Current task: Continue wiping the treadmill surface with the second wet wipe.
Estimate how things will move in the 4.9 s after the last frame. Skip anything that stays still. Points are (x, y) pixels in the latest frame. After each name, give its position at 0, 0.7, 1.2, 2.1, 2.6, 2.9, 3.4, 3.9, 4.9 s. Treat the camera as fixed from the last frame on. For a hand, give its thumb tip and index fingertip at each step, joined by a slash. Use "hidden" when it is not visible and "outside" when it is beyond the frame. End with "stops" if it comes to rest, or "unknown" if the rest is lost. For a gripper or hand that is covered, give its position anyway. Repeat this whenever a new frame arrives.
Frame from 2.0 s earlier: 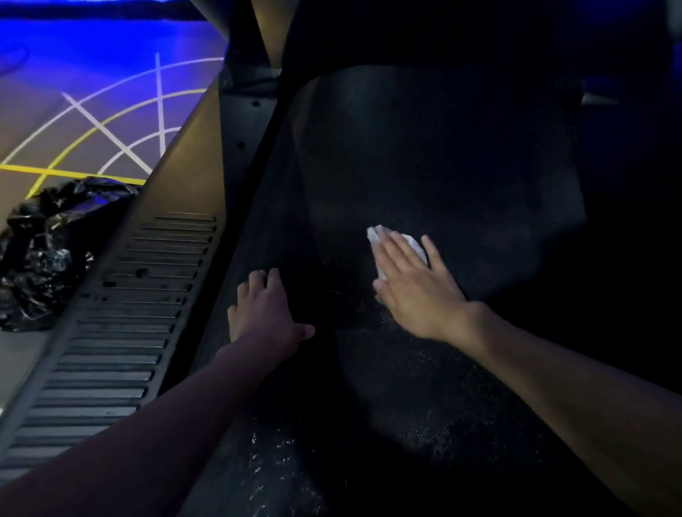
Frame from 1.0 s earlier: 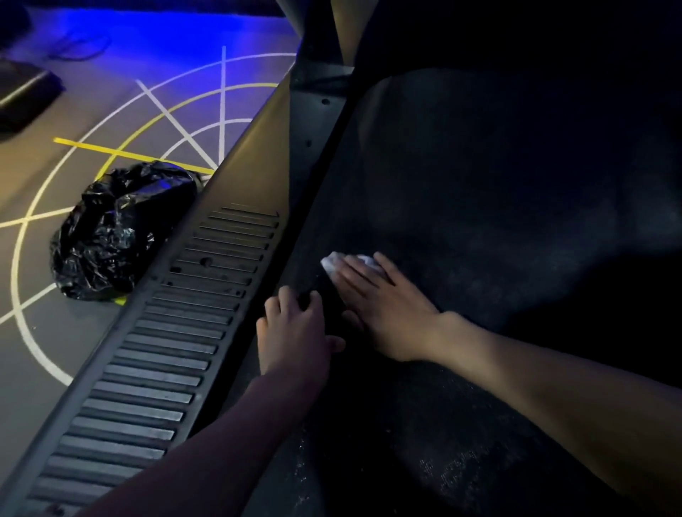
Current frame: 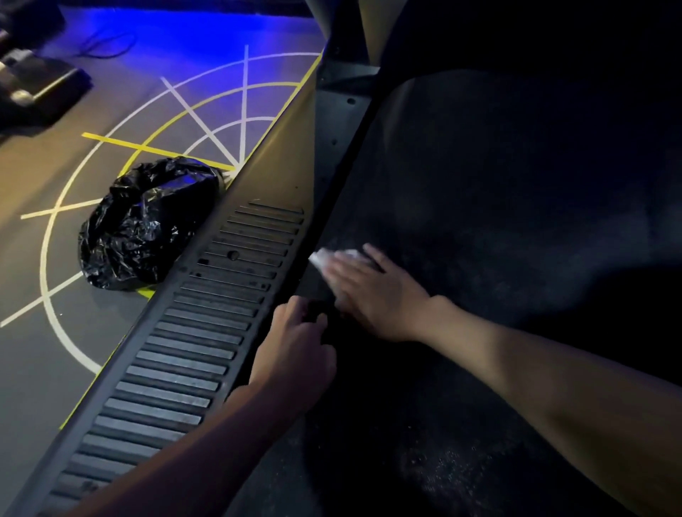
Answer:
white wet wipe: (338, 264) (387, 279) (397, 296) (440, 336) (517, 322) (551, 332) (576, 391) outside outside
left hand: (327, 344)/(328, 330) (376, 386)/(331, 340) (387, 394)/(355, 321) (425, 411)/(373, 317) (440, 419)/(436, 329) (499, 440)/(442, 330) (500, 449)/(506, 347) (553, 502)/(538, 366) (539, 495)/(543, 367)
right hand: (340, 294)/(325, 252) (374, 314)/(372, 263) (399, 332)/(384, 283) (441, 375)/(424, 322) (498, 354)/(501, 299) (530, 362)/(536, 307) (573, 438)/(561, 373) (643, 425)/outside (645, 513)/outside

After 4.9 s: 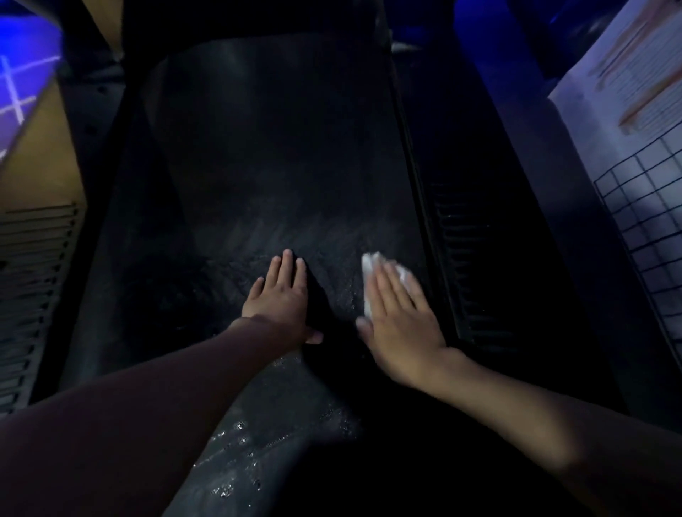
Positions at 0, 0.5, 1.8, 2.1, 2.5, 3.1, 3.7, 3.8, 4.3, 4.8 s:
white wet wipe: (383, 278) (371, 265) (313, 277) (301, 276) (258, 308) (238, 299) (221, 281) (193, 312) (177, 284) (116, 308)
left hand: (316, 337)/(297, 253) (344, 365)/(306, 280) (259, 376)/(211, 310) (237, 375)/(205, 308) (222, 374)/(175, 316) (201, 373)/(148, 321) (173, 376)/(119, 322) (161, 391)/(110, 331) (154, 398)/(106, 351) (135, 420)/(104, 352)
right hand: (362, 312)/(379, 261) (355, 295)/(361, 248) (298, 312)/(301, 263) (287, 309)/(291, 262) (257, 341)/(245, 293) (232, 334)/(221, 285) (212, 314)/(203, 267) (196, 353)/(180, 308) (169, 320)/(160, 276) (126, 338)/(101, 301)

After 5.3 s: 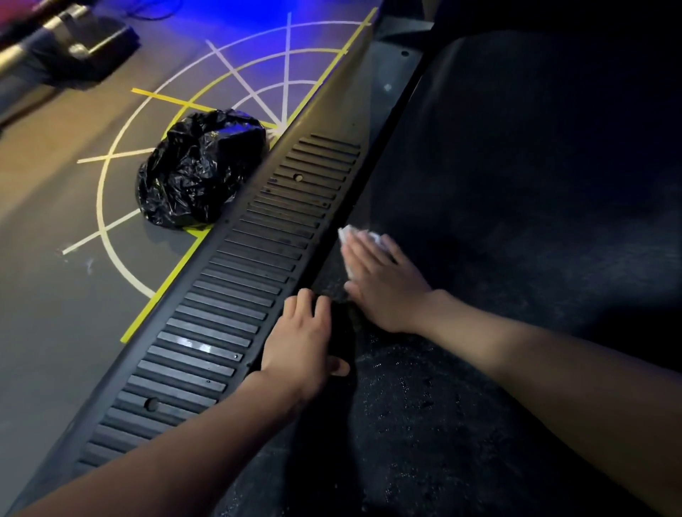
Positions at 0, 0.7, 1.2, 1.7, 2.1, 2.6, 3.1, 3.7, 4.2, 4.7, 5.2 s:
white wet wipe: (360, 246) (340, 290) (374, 302) (433, 301) (453, 328) (484, 346) (535, 366) (610, 386) (669, 400) outside outside
left hand: (349, 362)/(332, 304) (352, 363)/(327, 322) (378, 386)/(333, 326) (375, 407)/(370, 322) (415, 425)/(385, 320) (447, 435)/(425, 332) (452, 424)/(459, 331) (503, 459)/(499, 354) (558, 494)/(561, 373) (544, 481)/(561, 381) (567, 516)/(565, 378)
right hand: (348, 278)/(347, 236) (347, 324)/(331, 278) (368, 347)/(360, 298) (419, 338)/(418, 288) (436, 370)/(435, 315) (478, 384)/(472, 327) (523, 413)/(521, 349) (586, 428)/(593, 363) (647, 442)/(652, 376) (663, 493)/outside outside

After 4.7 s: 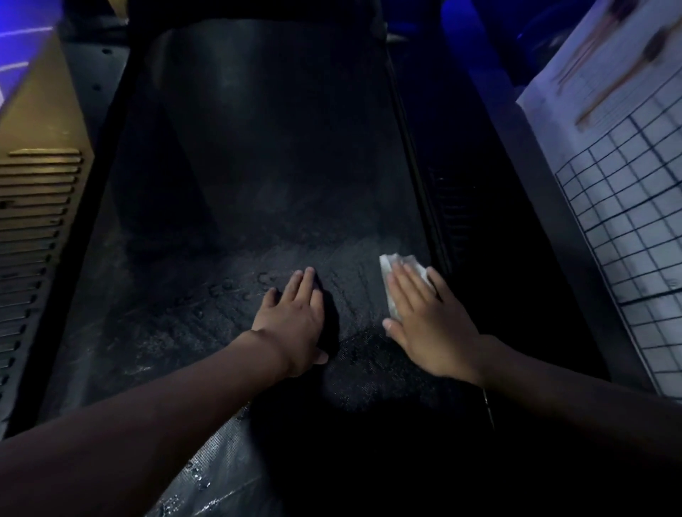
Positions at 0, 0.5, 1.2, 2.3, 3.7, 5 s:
white wet wipe: (404, 281) (428, 290) (389, 322) (327, 344) (256, 318) (187, 311)
left hand: (323, 355)/(316, 281) (340, 368)/(316, 278) (350, 407)/(327, 301) (258, 398)/(238, 307) (192, 416)/(142, 329) (161, 456)/(100, 358)
right hand: (386, 319)/(395, 272) (404, 322)/(420, 276) (375, 363)/(378, 308) (327, 392)/(317, 341) (247, 351)/(239, 303) (179, 350)/(165, 299)

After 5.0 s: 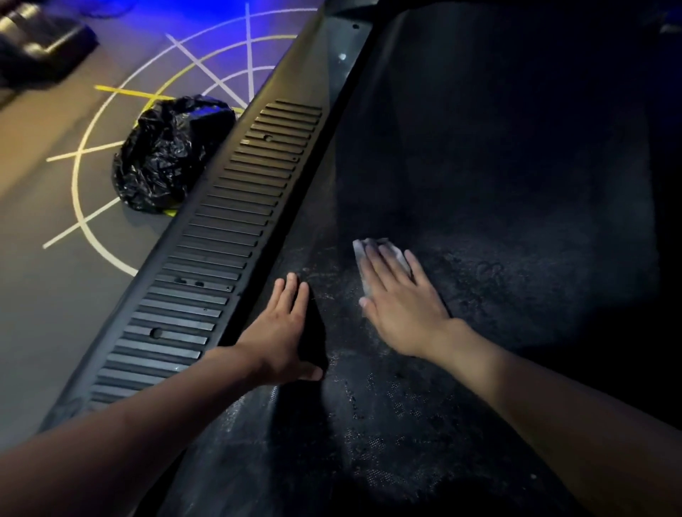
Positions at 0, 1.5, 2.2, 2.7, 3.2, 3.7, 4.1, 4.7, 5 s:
white wet wipe: (379, 261) (308, 256) (347, 271) (358, 348) (419, 323) (463, 365) (554, 362) (651, 426) (591, 455)
left hand: (325, 374)/(302, 276) (324, 362)/(286, 316) (324, 386)/(287, 319) (322, 390)/(318, 308) (357, 406)/(347, 301) (416, 421)/(416, 312) (409, 418)/(462, 333) (459, 441)/(466, 335) (465, 440)/(505, 364)
right hand: (363, 293)/(366, 245) (299, 287)/(294, 245) (338, 302)/(334, 258) (361, 392)/(343, 347) (410, 365)/(406, 313) (467, 417)/(455, 360) (533, 401)/(542, 348) (606, 458)/(641, 408) (566, 510)/(580, 443)

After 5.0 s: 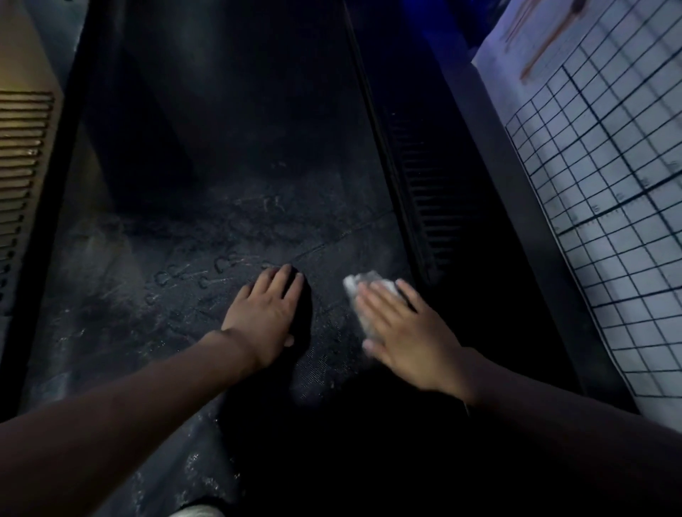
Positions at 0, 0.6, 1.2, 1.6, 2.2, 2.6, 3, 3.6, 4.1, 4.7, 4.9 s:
white wet wipe: (371, 298) (359, 330) (362, 347) (394, 287) (377, 273) (351, 292) (322, 305) (270, 341) (240, 338) (201, 329) (184, 327)
left hand: (292, 335)/(299, 264) (291, 333)/(297, 269) (290, 333)/(297, 270) (289, 333)/(296, 271) (289, 343)/(278, 271) (266, 380)/(267, 279) (243, 379)/(230, 281) (208, 389)/(174, 296) (188, 384)/(126, 314) (114, 426)/(61, 360) (113, 435)/(54, 369)
right hand: (365, 340)/(366, 295) (360, 326)/(371, 294) (360, 325)/(354, 299) (365, 291)/(376, 254) (348, 290)/(359, 254) (333, 312)/(322, 277) (306, 333)/(292, 294) (267, 370)/(242, 335) (220, 388)/(205, 343) (175, 372)/(163, 325) (164, 362)/(151, 318)

